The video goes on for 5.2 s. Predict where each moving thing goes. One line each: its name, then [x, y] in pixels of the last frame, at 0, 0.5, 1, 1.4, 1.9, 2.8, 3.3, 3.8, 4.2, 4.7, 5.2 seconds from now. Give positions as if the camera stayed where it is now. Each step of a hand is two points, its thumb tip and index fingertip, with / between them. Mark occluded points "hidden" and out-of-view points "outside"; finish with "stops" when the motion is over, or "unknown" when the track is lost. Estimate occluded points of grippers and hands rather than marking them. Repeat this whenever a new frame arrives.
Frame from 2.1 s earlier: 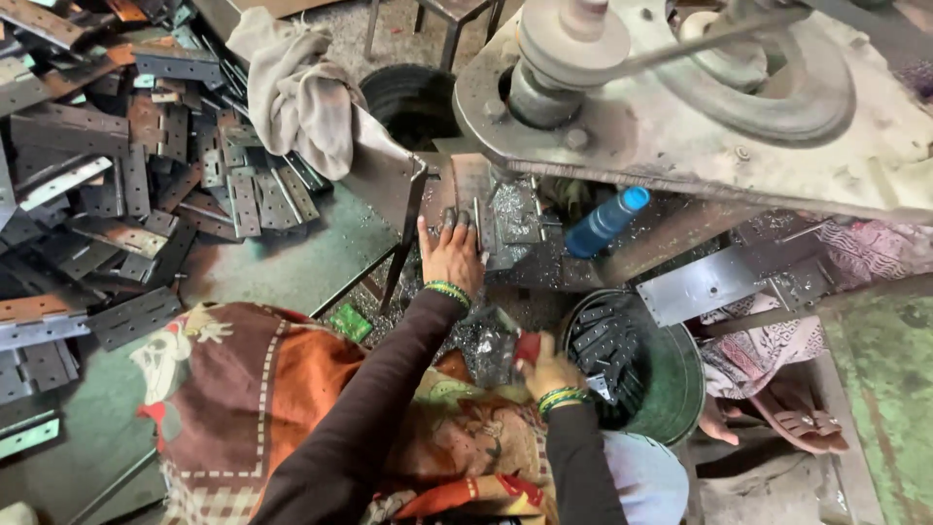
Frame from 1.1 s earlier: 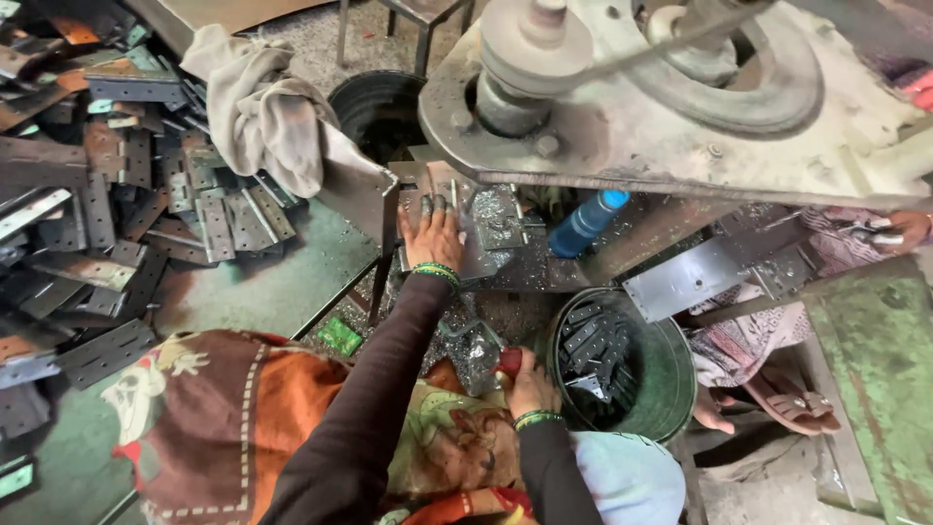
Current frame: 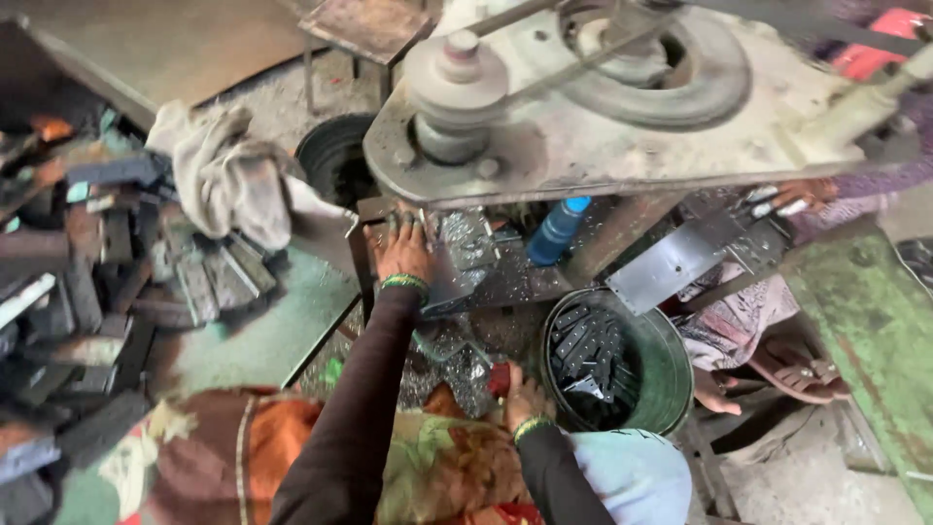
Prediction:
crank handle with red grip: [500, 379] [505, 359] [497, 369] [499, 370] [510, 352] [508, 373] [506, 375] [512, 366] [510, 369] [505, 377] [517, 383]
steel hinge: [414, 225] [430, 259] [447, 271] [440, 262] [425, 256] [425, 246] [419, 230] [420, 222] [419, 216] hidden hidden
left hand: [426, 248]/[416, 218] [457, 298]/[426, 261] [443, 290]/[442, 268] [458, 301]/[444, 271] [439, 286]/[425, 261] [435, 283]/[430, 258] [432, 263]/[424, 239] [429, 257]/[423, 231] [431, 271]/[429, 249] [417, 298]/[415, 273] [237, 262]/[229, 236]
right hand: [499, 396]/[513, 360] [504, 381]/[518, 341] [498, 388]/[511, 352] [499, 389]/[513, 354] [509, 371]/[526, 344] [508, 393]/[522, 360] [510, 383]/[518, 354] [512, 378]/[525, 351] [514, 395]/[526, 354] [505, 394]/[518, 359] [516, 402]/[530, 365]

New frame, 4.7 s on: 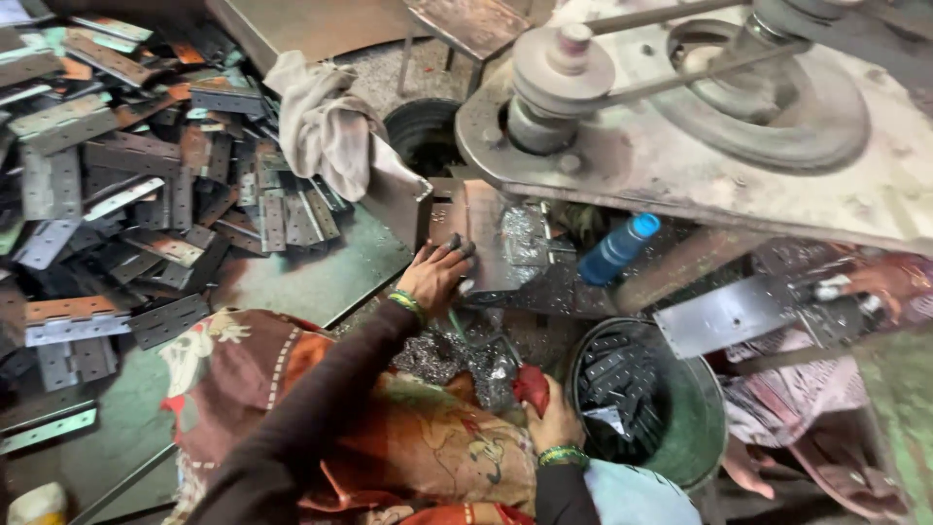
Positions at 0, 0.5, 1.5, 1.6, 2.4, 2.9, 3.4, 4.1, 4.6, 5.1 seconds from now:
crank handle with red grip: [531, 386] [540, 396] [543, 397] [539, 393] [530, 384] [545, 374] [543, 384] [544, 377] [535, 385] [534, 387]
steel hinge: [309, 216] [312, 219] [321, 238] [334, 260] [489, 263] [483, 258] [482, 247] [481, 246] [483, 237] [483, 222]
left hand: [465, 286]/[469, 262] [312, 212]/[310, 188] [351, 241]/[355, 237] [349, 253]/[352, 251] [455, 280]/[477, 266] [500, 283]/[482, 250] [492, 269]/[489, 243] [483, 275]/[487, 251] [484, 267]/[488, 242] [479, 252]/[487, 227]

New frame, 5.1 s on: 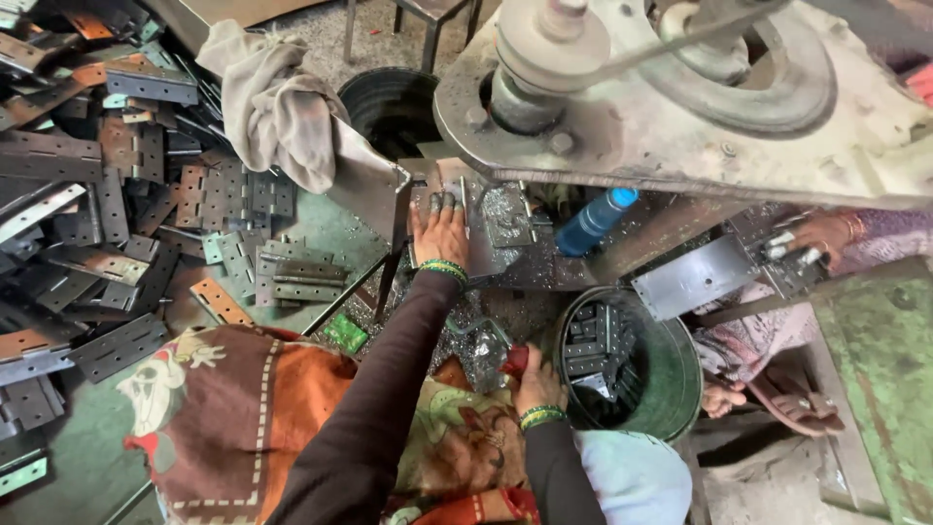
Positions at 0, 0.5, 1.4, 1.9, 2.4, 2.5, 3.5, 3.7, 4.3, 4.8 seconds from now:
crank handle with red grip: [516, 360] [519, 357] [507, 353] [504, 352] [519, 345] [523, 337] [521, 348] [526, 324] [524, 339] [518, 354]
steel hinge: [455, 201] [449, 184] [455, 258] [464, 237] [455, 235] [457, 233] [458, 229] [457, 229] [457, 222] [458, 213]
left hand: [451, 231]/[456, 204] [456, 209]/[456, 188] [453, 272]/[465, 260] [486, 274]/[487, 250] [476, 269]/[454, 233] [475, 262]/[455, 236] [464, 256]/[458, 234] [467, 261]/[458, 238] [459, 252]/[457, 233] [464, 255]/[456, 225]
right hand: [509, 381]/[531, 343] [513, 367]/[535, 342] [499, 372]/[521, 344] [498, 371]/[521, 342] [512, 365]/[535, 341] [516, 358]/[540, 332] [511, 358]/[539, 336] [520, 340]/[546, 325] [518, 359]/[544, 327] [510, 364]/[533, 337]

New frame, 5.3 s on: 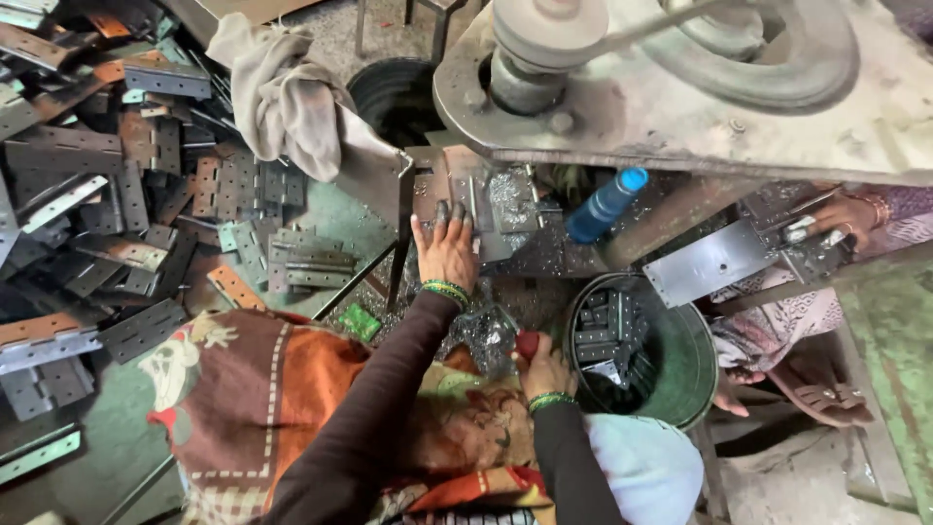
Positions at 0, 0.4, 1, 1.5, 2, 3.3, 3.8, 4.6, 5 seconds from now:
crank handle with red grip: [526, 346] [535, 323] [535, 326] [529, 342] [518, 348] [527, 350] [525, 348] [536, 351] [547, 335]
steel hinge: [464, 201] [463, 192] [459, 182] [461, 179] hidden hidden hidden hidden hidden
steel hinge: [318, 268] [318, 268] [318, 268] [318, 268] [318, 268] [393, 269] [474, 234] [468, 220] [465, 215]
left hand: [464, 249]/[462, 219] [466, 235]/[462, 201] [460, 222]/[462, 195] [459, 229]/[462, 208] [431, 274]/[445, 246] [392, 265]/[373, 256] [476, 255]/[454, 229] [495, 254]/[469, 212] [480, 244]/[472, 214]
right hand: [513, 355]/[540, 334] [530, 341]/[553, 323] [530, 345]/[554, 327] [524, 361]/[545, 330] [512, 363]/[533, 331] [520, 368]/[541, 335] [520, 366]/[540, 332] [533, 358]/[553, 335] [541, 353]/[567, 335]

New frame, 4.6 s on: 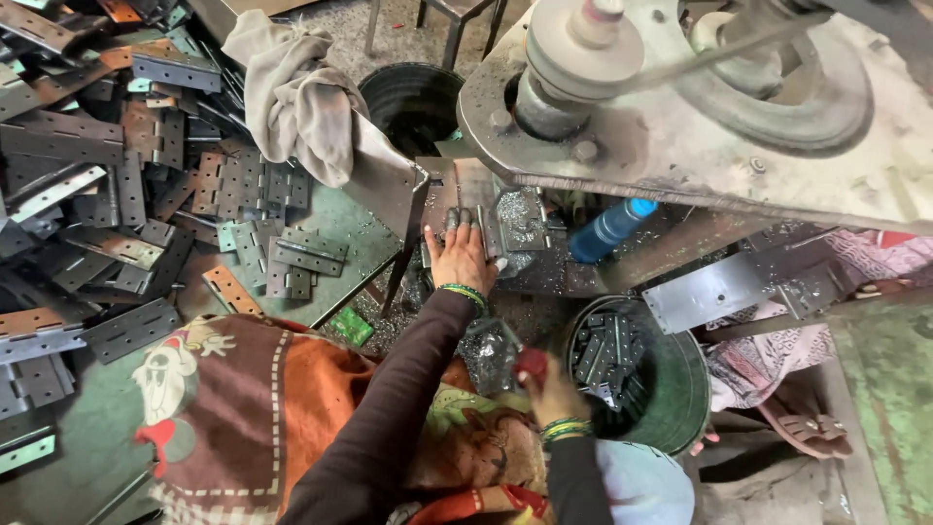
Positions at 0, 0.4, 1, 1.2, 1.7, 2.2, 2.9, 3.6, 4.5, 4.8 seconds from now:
crank handle with red grip: [531, 366] [543, 350] [540, 349] [535, 353] [540, 338] [537, 350] [537, 349] [512, 354] [532, 343] [526, 362]
steel hinge: [475, 233] [474, 227] [475, 214] [473, 205] [470, 202] [472, 199] [470, 193] [479, 247] [473, 232] [470, 230]
left hand: [496, 266]/[473, 223] [482, 256]/[476, 225] [475, 241]/[474, 211] [469, 228]/[471, 202] [468, 229]/[471, 205] [470, 225]/[473, 196] [489, 226]/[470, 190] [467, 260]/[476, 238] [472, 255]/[463, 227] [482, 256]/[469, 220]
right hand: [527, 373]/[548, 351] [535, 368]/[562, 351] [531, 368]/[557, 349] [527, 363]/[554, 348] [533, 352]/[561, 337] [528, 365]/[554, 341] [530, 359]/[555, 336] [509, 375]/[530, 348] [531, 362]/[555, 337] [517, 374]/[542, 353]

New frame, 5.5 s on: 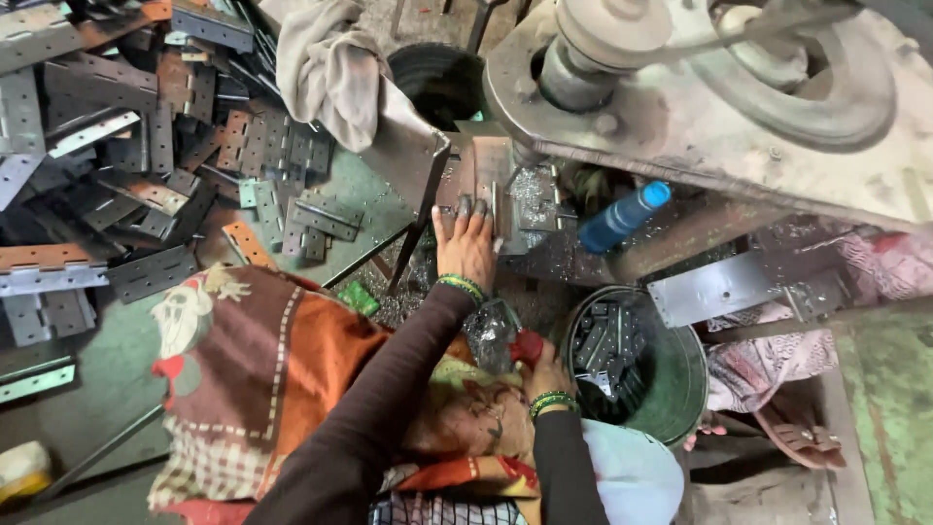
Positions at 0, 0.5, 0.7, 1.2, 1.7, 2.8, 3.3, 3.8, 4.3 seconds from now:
steel hinge: [485, 209] [487, 193] [489, 192] [485, 183] [482, 167] [481, 151] hidden hidden hidden
left hand: [490, 243]/[487, 216] [487, 226]/[485, 199] [483, 224]/[487, 198] [482, 222]/[489, 197] [481, 205]/[487, 177] [499, 215]/[485, 182] [423, 238]/[430, 223] [349, 215]/[354, 199] [341, 225]/[347, 198]
right hand: [520, 367]/[545, 341] [522, 364]/[542, 334] [526, 356]/[549, 329] [512, 358]/[539, 336] [512, 356]/[542, 333] [524, 360]/[550, 324] [547, 346]/[543, 336] [568, 353]/[559, 351] [554, 351]/[553, 349]

